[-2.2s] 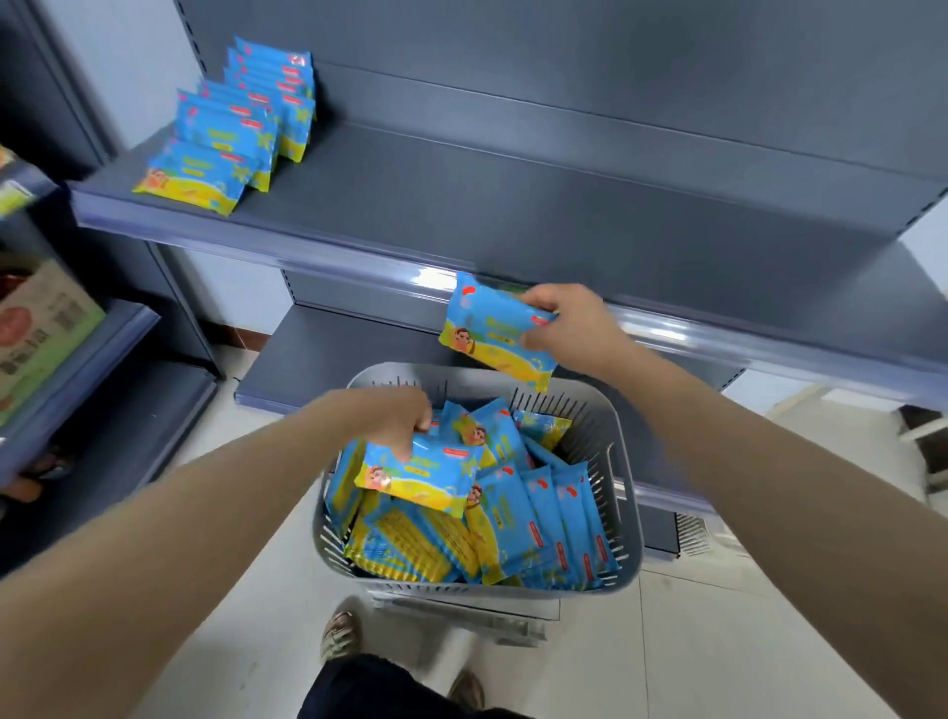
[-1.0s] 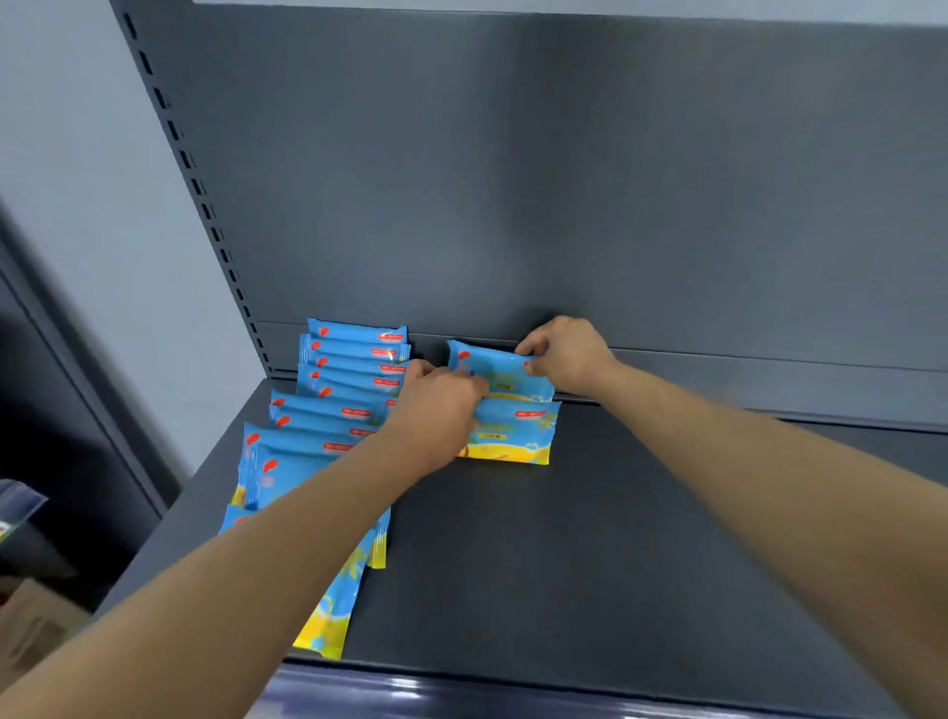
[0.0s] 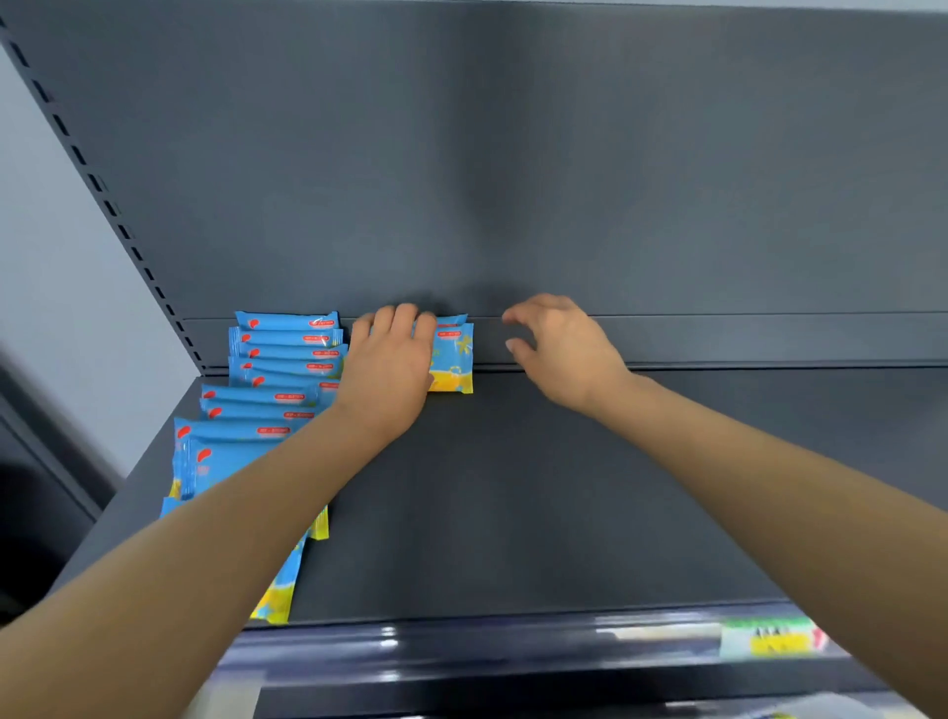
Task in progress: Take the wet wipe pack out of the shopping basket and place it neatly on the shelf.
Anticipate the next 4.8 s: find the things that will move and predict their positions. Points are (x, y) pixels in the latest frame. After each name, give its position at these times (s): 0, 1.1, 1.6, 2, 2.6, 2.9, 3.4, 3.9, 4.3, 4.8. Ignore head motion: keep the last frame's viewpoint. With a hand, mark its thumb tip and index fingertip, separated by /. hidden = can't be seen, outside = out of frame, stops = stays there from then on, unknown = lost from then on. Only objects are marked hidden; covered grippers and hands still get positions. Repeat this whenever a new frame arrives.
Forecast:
blue and yellow wet wipe pack: (443, 359) (408, 345) stops
blue and yellow wet wipe pack: outside outside outside outside outside outside outside outside outside (853, 624)
left hand: (420, 374)/(420, 322) outside outside outside outside outside outside outside outside outside
right hand: (515, 334)/(506, 312) outside outside outside outside outside outside outside outside/(936, 686) (820, 560)/(768, 520)

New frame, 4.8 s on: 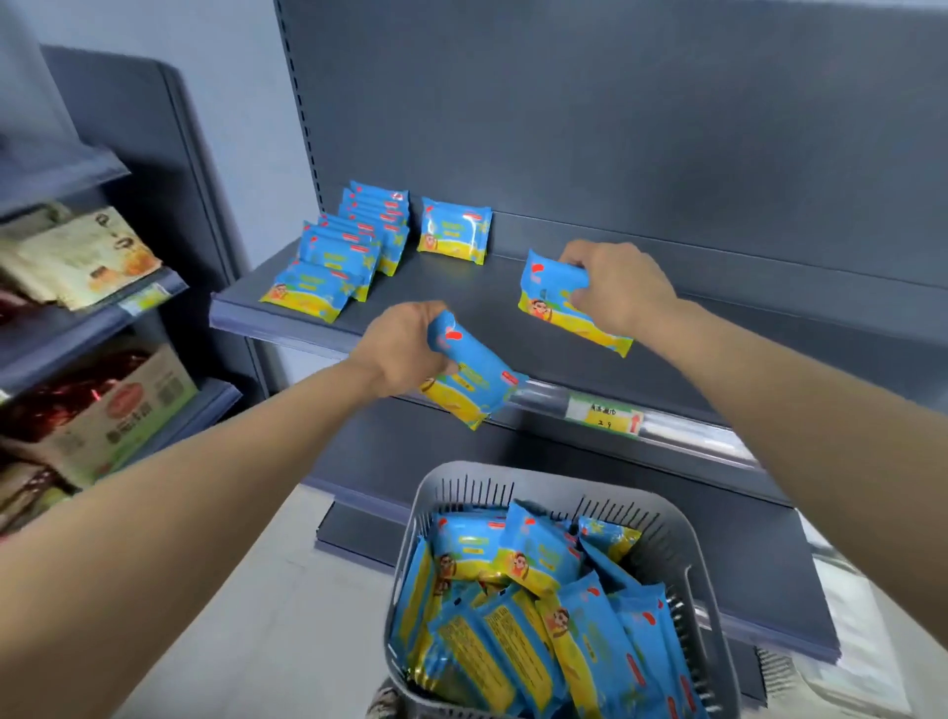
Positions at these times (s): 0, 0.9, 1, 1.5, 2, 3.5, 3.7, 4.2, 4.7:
blue and yellow wet wipe pack: (570, 302) (467, 232) (466, 234) (455, 217) (447, 204) stops
blue and yellow wet wipe pack: (471, 371) (435, 261) (438, 265) (449, 250) (457, 248) (444, 236) stops
left hand: (447, 368)/(445, 348) (417, 250)/(420, 226) (418, 252)/(423, 230) (428, 229)/(432, 214) (435, 232)/(438, 202) (539, 438)/(547, 377) (538, 462)/(543, 401) (539, 535)/(551, 490) (504, 594)/(521, 555)
right hand: (581, 291)/(565, 271) (476, 230)/(467, 217) (473, 232)/(464, 219) (470, 208)/(461, 206) (485, 191)/(479, 191) (619, 407)/(617, 362) (617, 423)/(612, 380) (589, 558)/(597, 544) (600, 620)/(603, 621)

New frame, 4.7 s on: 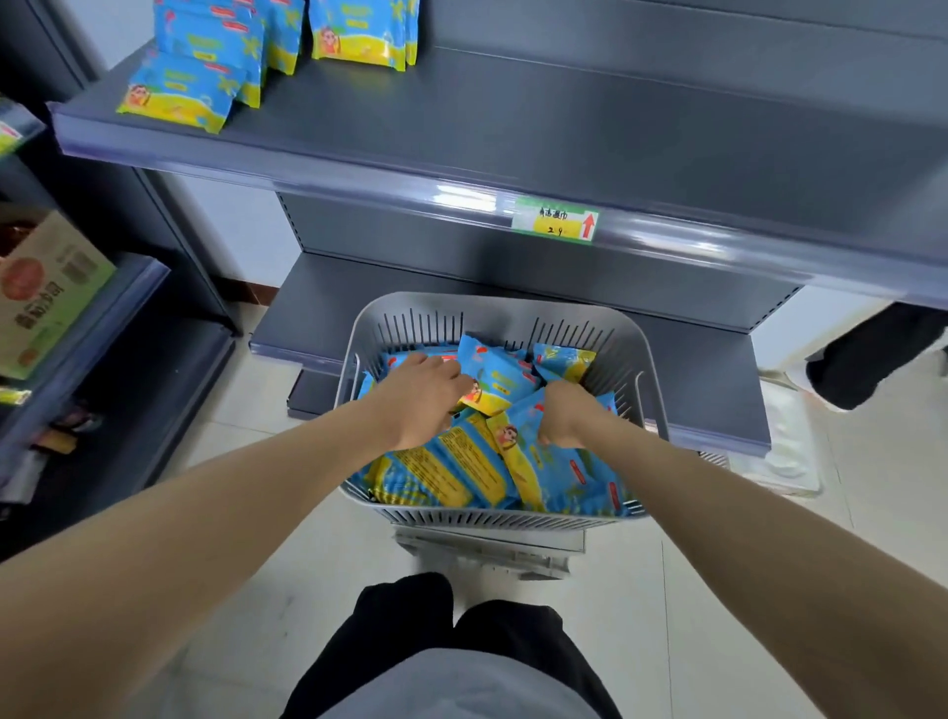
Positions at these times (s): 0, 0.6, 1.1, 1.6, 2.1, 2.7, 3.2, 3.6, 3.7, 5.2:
blue and yellow wet wipe pack: (533, 452) (577, 387) (578, 318) (561, 137) outside (386, 17) (360, 18) (355, 10) stops
blue and yellow wet wipe pack: (474, 458) (481, 463) (462, 374) (440, 235) (434, 53) (350, 50) (348, 50) (362, 51) (364, 50) (340, 61)
left hand: (456, 415)/(473, 379) (451, 451)/(483, 422) (444, 335)/(427, 346) (410, 193)/(426, 198) (392, 48)/(408, 14) (319, 53)/(310, 26) (310, 25)/(314, 10) (339, 16)/outside (339, 17)/outside (589, 284)/(569, 210)
right hand: (554, 430)/(556, 428) (582, 358)/(582, 348) (591, 286)/(591, 257) (564, 106)/(540, 116) outside outside (373, 7)/outside outside outside (624, 270)/(607, 240)

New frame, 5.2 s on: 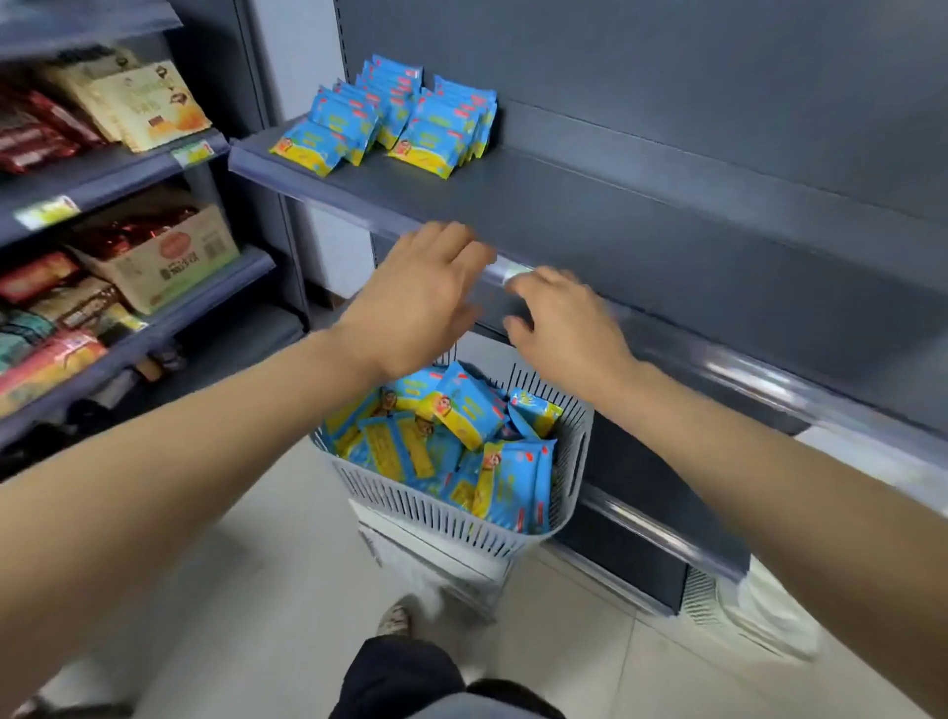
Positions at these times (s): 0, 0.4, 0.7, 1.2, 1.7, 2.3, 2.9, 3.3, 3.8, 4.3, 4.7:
blue and yellow wet wipe pack: (507, 483) (501, 483) (490, 481) (492, 436) (501, 378) (518, 205) (460, 139) (426, 133) (429, 123) (428, 132) (428, 132)
blue and yellow wet wipe pack: (397, 448) (397, 448) (397, 448) (401, 456) (425, 435) (452, 288) (398, 148) (383, 148) (402, 149) (411, 149) (409, 150)
left hand: (472, 312)/(477, 264) (444, 405)/(458, 370) (392, 421)/(412, 402) (368, 440)/(428, 421) (401, 414)/(419, 402) (416, 275)/(429, 270) (370, 136)/(376, 129) (366, 139)/(373, 121) (390, 145)/(390, 118) (405, 141)/(404, 93) (403, 65)/(399, 6)
right hand: (513, 314)/(514, 294) (522, 476)/(526, 476) (504, 482)/(531, 437) (506, 436)/(503, 428) (507, 363)/(505, 356) (533, 208)/(530, 187) (481, 133)/(483, 122) (444, 142)/(448, 116) (451, 114)/(453, 116) (448, 90)/(450, 84) (439, 25)/outside

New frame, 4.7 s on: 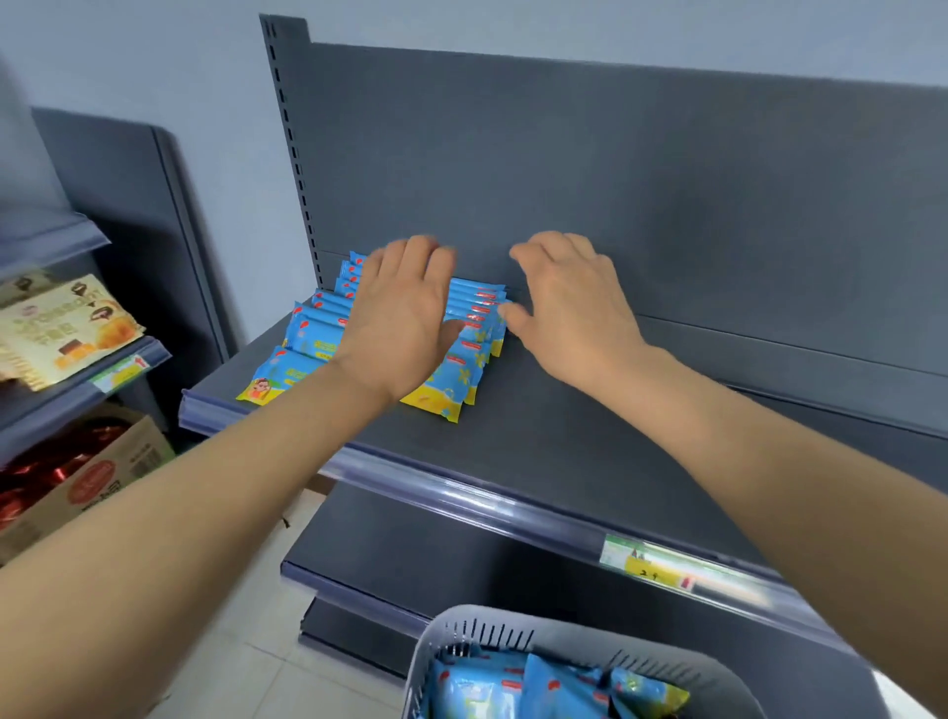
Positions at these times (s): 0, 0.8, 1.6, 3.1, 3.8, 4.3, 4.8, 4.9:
blue and yellow wet wipe pack: outside outside outside (605, 443) (429, 382) (429, 358) (433, 368) (433, 368)
blue and yellow wet wipe pack: hidden hidden hidden (539, 559) (377, 417) (392, 396) (415, 392) (417, 397)
left hand: (445, 328)/(437, 267) outside/(780, 689) outside (485, 546)/(488, 520) (346, 405)/(353, 386) (370, 390)/(372, 369) (400, 382)/(400, 338) (406, 378)/(404, 333)
right hand: (505, 294)/(512, 249) (834, 717)/(809, 579) outside (607, 449)/(604, 372) (428, 381)/(430, 355) (449, 346)/(438, 334) (473, 337)/(462, 324) (478, 334)/(473, 318)

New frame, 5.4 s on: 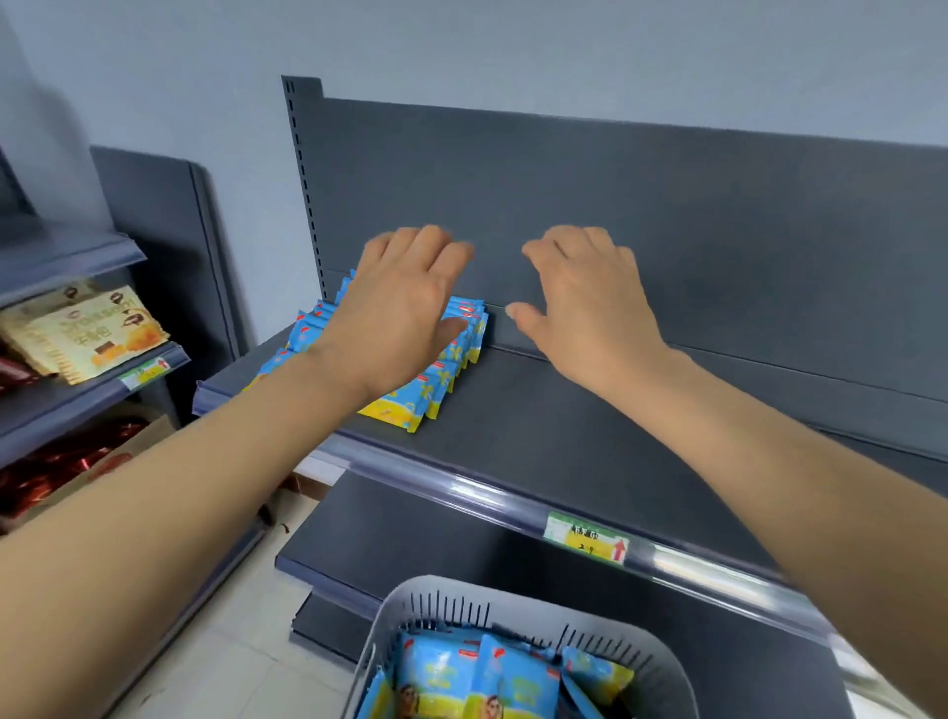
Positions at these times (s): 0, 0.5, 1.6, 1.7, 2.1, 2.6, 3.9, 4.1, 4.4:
blue and yellow wet wipe pack: (581, 698) (581, 698) (598, 709) (610, 718) (621, 664) (585, 438) (526, 332) stops
blue and yellow wet wipe pack: (514, 683) (514, 683) (514, 683) (514, 683) (513, 695) (532, 606) (515, 360) (516, 353) (521, 351)
left hand: (448, 320)/(454, 253) (653, 449)/(682, 327) (513, 717)/(514, 653) (509, 703)/(512, 647) (501, 686)/(506, 640) (502, 586)/(515, 572) (500, 338)/(504, 322) (499, 328)/(505, 314) (503, 330)/(504, 308)
right hand: (509, 297)/(525, 250) (763, 398)/(775, 326) outside (627, 718)/outside (655, 650)/(612, 651) (606, 458)/(582, 427) (547, 320)/(548, 323) (564, 311)/(557, 313) (569, 299)/(558, 299)

